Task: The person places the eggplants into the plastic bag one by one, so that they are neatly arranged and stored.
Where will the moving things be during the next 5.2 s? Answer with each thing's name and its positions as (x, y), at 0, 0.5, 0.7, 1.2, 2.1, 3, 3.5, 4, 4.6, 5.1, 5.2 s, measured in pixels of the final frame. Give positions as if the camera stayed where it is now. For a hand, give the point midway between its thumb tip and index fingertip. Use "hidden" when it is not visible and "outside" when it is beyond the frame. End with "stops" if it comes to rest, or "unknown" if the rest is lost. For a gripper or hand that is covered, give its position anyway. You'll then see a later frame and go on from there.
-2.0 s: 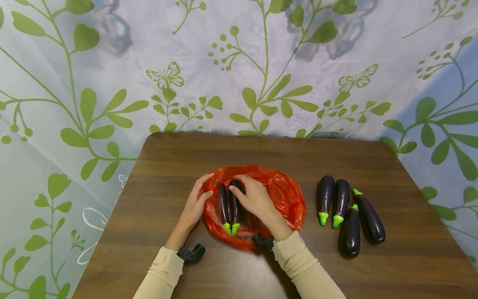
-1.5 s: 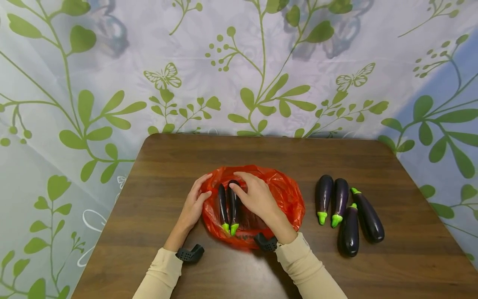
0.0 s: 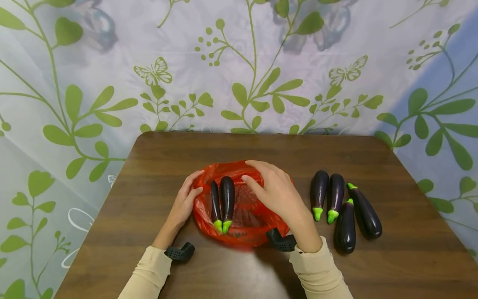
right hand: (247, 172) (252, 171) (255, 170) (262, 167) (289, 157) (313, 155) (321, 157) (324, 161) (323, 167) (321, 172) (320, 172)

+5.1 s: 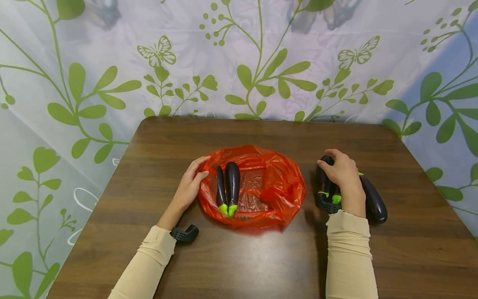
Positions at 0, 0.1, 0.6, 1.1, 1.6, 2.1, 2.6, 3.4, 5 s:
dark purple eggplant with green stem: (324, 177) (324, 177) (322, 176) (323, 176) (323, 175) (324, 172) (324, 168) (324, 161) (308, 159)
right hand: (327, 157) (326, 157) (324, 160) (324, 160) (326, 157) (328, 154) (328, 150) (327, 141) (311, 138)

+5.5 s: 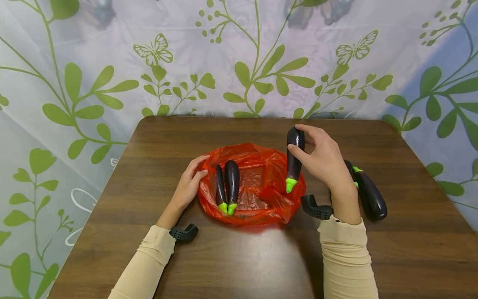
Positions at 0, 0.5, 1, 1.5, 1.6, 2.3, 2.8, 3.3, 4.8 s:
dark purple eggplant with green stem: (294, 157) (286, 160) (277, 163) (270, 166) (268, 167) (261, 172) (257, 176) (252, 179) (244, 187)
right hand: (297, 137) (286, 140) (278, 144) (268, 148) (267, 149) (258, 154) (253, 158) (248, 163) (241, 170)

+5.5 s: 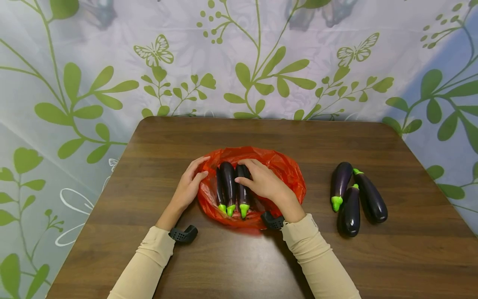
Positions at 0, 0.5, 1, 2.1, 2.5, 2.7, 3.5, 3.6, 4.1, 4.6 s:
right hand: (240, 172) (241, 171) (247, 169) (262, 163) (270, 160) (272, 159) (285, 156) (286, 155) (294, 153) (301, 149)

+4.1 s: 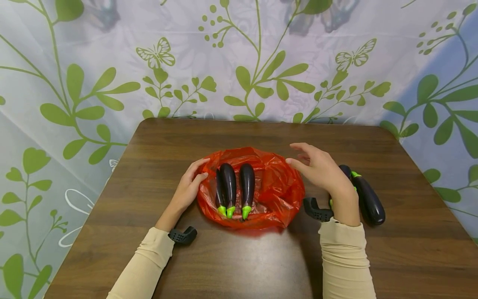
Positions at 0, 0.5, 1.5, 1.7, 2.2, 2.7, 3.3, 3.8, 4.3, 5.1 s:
dark purple eggplant with green stem: (344, 174) (344, 174) (344, 174) (344, 174) (344, 174) (344, 174) (344, 174) (338, 185) stops
right hand: (293, 154) (300, 151) (318, 150) (321, 150) (329, 154) (335, 158) (340, 161) (341, 164) (340, 165) (339, 167)

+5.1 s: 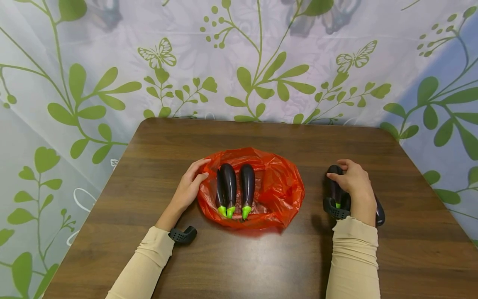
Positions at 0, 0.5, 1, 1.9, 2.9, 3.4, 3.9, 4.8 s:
dark purple eggplant with green stem: (335, 186) (333, 186) (334, 185) (329, 177) (327, 170) (326, 167) (324, 165) (318, 162)
right hand: (339, 168) (335, 169) (335, 168) (333, 157) (332, 148) (332, 145) (332, 143) (327, 139)

